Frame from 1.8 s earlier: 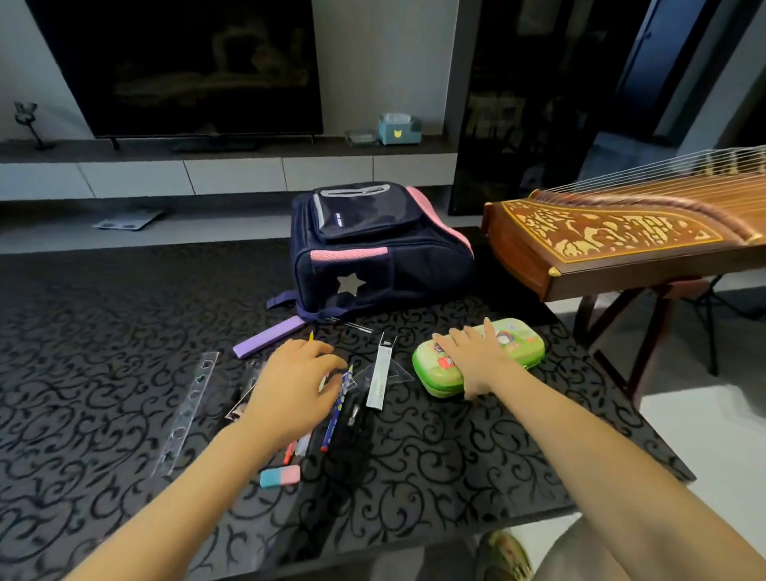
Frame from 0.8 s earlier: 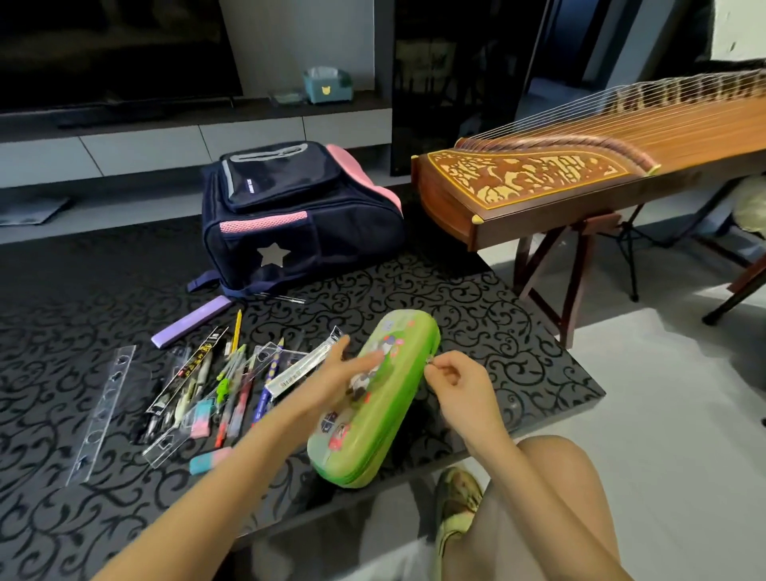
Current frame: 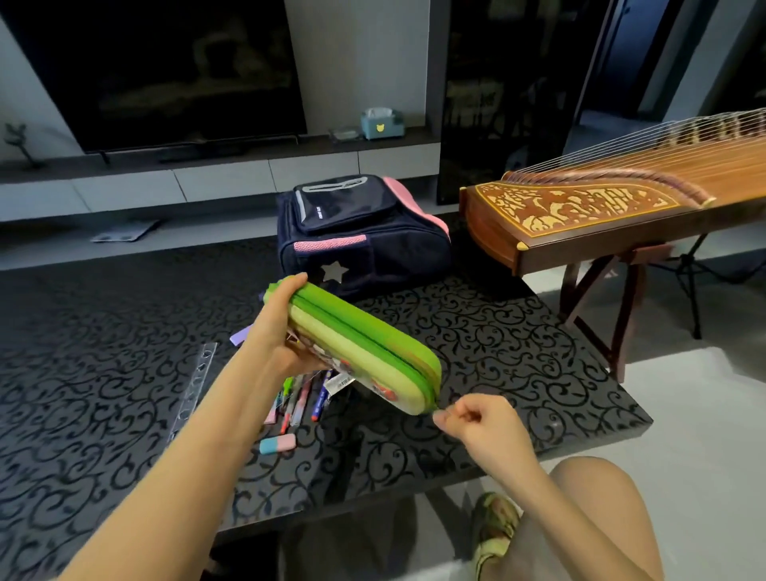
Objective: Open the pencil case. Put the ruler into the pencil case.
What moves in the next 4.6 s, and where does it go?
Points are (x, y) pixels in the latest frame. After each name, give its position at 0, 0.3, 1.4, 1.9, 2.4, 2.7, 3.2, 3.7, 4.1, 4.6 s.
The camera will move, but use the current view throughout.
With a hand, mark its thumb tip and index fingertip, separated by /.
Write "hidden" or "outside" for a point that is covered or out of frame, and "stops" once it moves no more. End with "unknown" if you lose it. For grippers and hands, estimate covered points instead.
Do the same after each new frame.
green pencil case: (357, 347) (351, 377) (463, 403) (464, 388) stops
long clear ruler with circle cutouts: (194, 389) (194, 389) (194, 389) (194, 389) (172, 391) (175, 384) (311, 339) (468, 412) (478, 413) (485, 374)
clear set square: (340, 352) (340, 352) (340, 352) (340, 352) (302, 372) (279, 384) (418, 422) hidden hidden hidden
white refill packet: (339, 382) (339, 382) (339, 382) (339, 382) (338, 358) stops
left hand: (323, 277)/(330, 306) (396, 311)/(355, 275) (430, 357)/(419, 345) (219, 381)/(209, 380) (195, 422)/(170, 425) (168, 431)/(172, 435) (269, 387)/(265, 398) (415, 417)/(415, 408) (417, 406)/(410, 408) (429, 380)/(432, 379)
right hand: (431, 412)/(446, 433) (419, 414)/(411, 393) (501, 364)/(501, 347) (372, 357)/(383, 354) (360, 386)/(348, 348) (372, 384)/(362, 376) (488, 423)/(482, 424) (551, 521)/(529, 488) (543, 485)/(528, 476) (489, 392)/(494, 391)

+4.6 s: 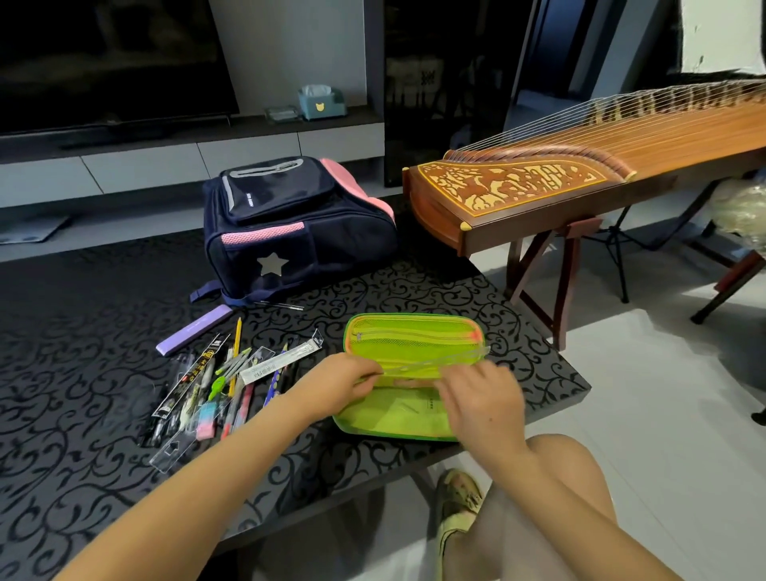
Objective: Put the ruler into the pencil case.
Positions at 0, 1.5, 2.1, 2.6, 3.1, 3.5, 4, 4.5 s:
clear ruler with polygon cutouts: (209, 411) (209, 411) (187, 411) (224, 403) (269, 342) (335, 313) (480, 321) (504, 333)
small clear plastic ruler: hidden hidden hidden (126, 402) (178, 368) (188, 322) (383, 393) (421, 393)
left hand: (378, 372)/(382, 370) (219, 383)/(219, 378) (164, 396)/(156, 397) (194, 367)/(191, 382) (203, 358)/(196, 368) (202, 329)/(193, 333) (344, 423)/(354, 420) (371, 408)/(359, 409)
right hand: (439, 379)/(444, 377) (297, 402)/(308, 406) (231, 429)/(219, 424) (257, 412)/(241, 407) (287, 346)/(278, 344) (335, 334)/(331, 330) (467, 353)/(457, 342) (489, 358)/(481, 348)

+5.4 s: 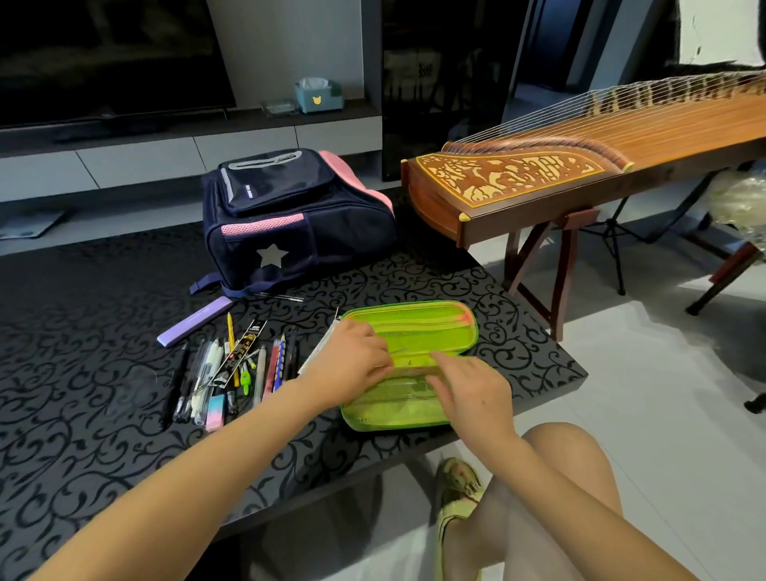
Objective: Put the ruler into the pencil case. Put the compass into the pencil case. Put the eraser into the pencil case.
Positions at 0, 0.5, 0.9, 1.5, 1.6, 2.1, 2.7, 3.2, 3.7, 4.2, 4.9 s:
clear ruler with polygon cutouts: (419, 386) (408, 398) (408, 398) hidden hidden hidden hidden hidden hidden hidden hidden
clear protractor: (138, 389) (138, 389) (138, 389) (114, 427) (116, 428) (124, 414) (137, 541) (193, 463) (381, 404) (409, 406) hidden
black and gold refill packet: (238, 353) (238, 353) (238, 353) (238, 353) (238, 353) (238, 353) (238, 353) (238, 353) (238, 353) (238, 353) (247, 341)
left hand: (394, 367)/(383, 375) (383, 353)/(377, 358) (378, 369)/(378, 366) (154, 419)/(138, 412) (159, 426)/(146, 407) (166, 398)/(150, 388) outside/(170, 533) (183, 472)/(206, 454) (356, 404)/(373, 402) (398, 422)/(403, 418) (232, 368)/(223, 367)
right hand: (430, 375)/(428, 362) (467, 362)/(463, 366) (468, 403)/(437, 389) (307, 425)/(290, 424) (300, 431)/(284, 431) (287, 437)/(268, 435) (303, 451)/(287, 451) (417, 414)/(433, 382) (436, 360)/(440, 358) (423, 335)/(434, 353) (323, 358)/(323, 355)

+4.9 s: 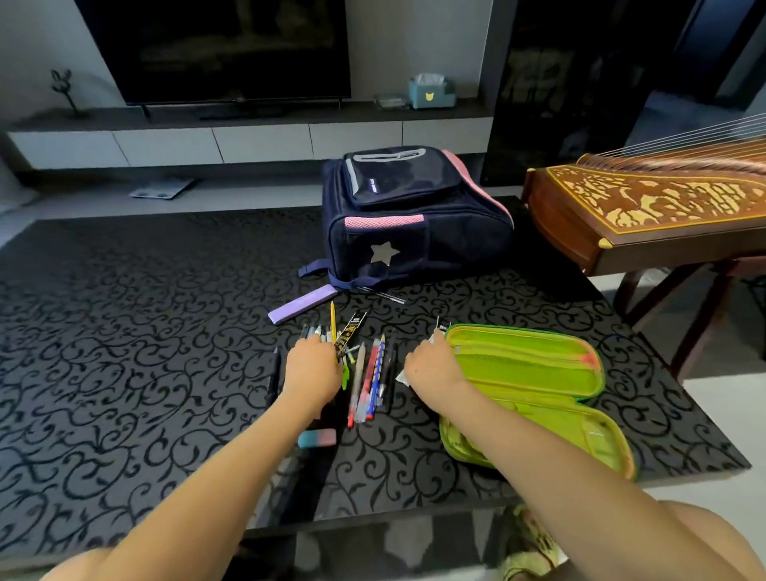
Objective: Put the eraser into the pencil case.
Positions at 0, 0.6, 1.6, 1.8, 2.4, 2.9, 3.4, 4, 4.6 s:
green pencil case: (533, 401) (533, 401) (518, 404) (491, 417) (507, 427) (482, 421) (488, 427) stops
white refill packet: (419, 357) (414, 362) (441, 336) (435, 336) (462, 333) (558, 357) (510, 306) (475, 322) (426, 343)
black and gold refill packet: (347, 332) (395, 357) (430, 331) (428, 334) (458, 331) (553, 357) (519, 310) (483, 326) (423, 341)
left hand: (333, 357)/(324, 354) (382, 356)/(386, 355) (429, 363)/(425, 362) (422, 357)/(421, 370) (430, 353)/(433, 357) (402, 359)/(404, 361) (466, 369)/(460, 356) (459, 368)/(460, 379) (451, 370)/(455, 373)
right hand: (423, 367)/(421, 364) (431, 361)/(423, 354) (451, 354)/(452, 352) (464, 348)/(456, 347) (459, 356)/(466, 357) (561, 372)/(571, 372) (495, 290)/(500, 311) (460, 319)/(470, 336) (490, 364)/(488, 382)

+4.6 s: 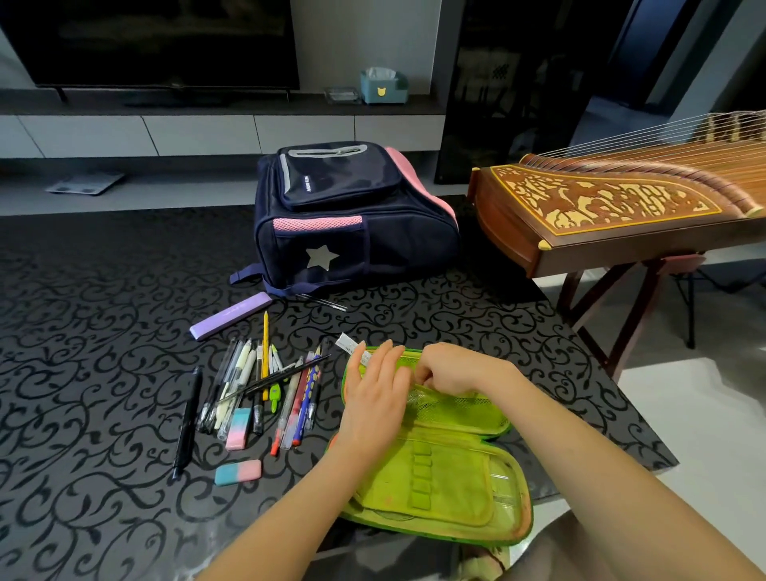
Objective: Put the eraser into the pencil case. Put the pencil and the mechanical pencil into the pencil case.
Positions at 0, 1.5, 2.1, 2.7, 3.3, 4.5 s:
green pencil case: (433, 443) (424, 450) (428, 453) (439, 459) (432, 454) (439, 454)
white refill packet: (365, 357) (420, 393) (412, 412) (413, 422) hidden hidden
black and gold refill packet: (363, 355) (433, 391) (424, 412) hidden hidden hidden
purple lead case: (231, 315) (231, 315) (231, 315) (231, 315) (235, 310) (447, 379)
left hand: (392, 385)/(397, 388) (393, 368)/(404, 376) (381, 387)/(388, 391) (395, 391)/(387, 386) (228, 329)/(221, 317) (373, 391)/(364, 384)
right hand: (433, 377)/(430, 397) (468, 377)/(456, 371) (470, 373)/(455, 383) (434, 387)/(464, 399) (352, 352)/(356, 359) (469, 372)/(460, 364)

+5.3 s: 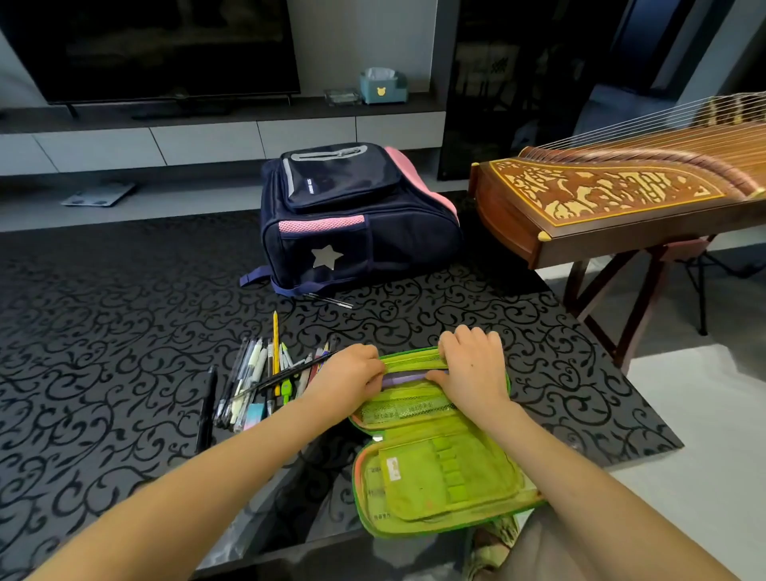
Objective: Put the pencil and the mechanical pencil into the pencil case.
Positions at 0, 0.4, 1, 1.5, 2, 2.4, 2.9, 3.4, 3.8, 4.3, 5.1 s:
thin black pen refill: (330, 301) (330, 301) (331, 323) (407, 321) (425, 375) hidden hidden hidden hidden hidden hidden
thin clear pen refill: hidden hidden hidden hidden hidden hidden hidden (261, 383) (350, 352) (409, 363) (424, 374)
slim black pencil: (291, 371) (291, 371) (291, 371) (291, 371) (291, 371) (291, 371) (291, 371) (253, 387) (290, 369) stops
left hand: (379, 374)/(375, 384) (300, 334)/(306, 332) (283, 342)/(291, 337) (389, 412)/(381, 404) (385, 405)/(392, 401) (384, 399)/(388, 391) (240, 420)/(232, 410) (230, 392)/(226, 383) (262, 388)/(262, 386) (393, 417)/(379, 405) (412, 397)/(409, 396)
right hand: (431, 397)/(451, 370) (360, 319)/(367, 308) (358, 324)/(361, 319) (430, 334)/(432, 337) (496, 388)/(482, 384) (433, 371)/(417, 376) (324, 371)/(319, 351) (281, 372)/(285, 366) (374, 356)/(373, 358) (430, 360)/(432, 367) (431, 375)/(420, 379)

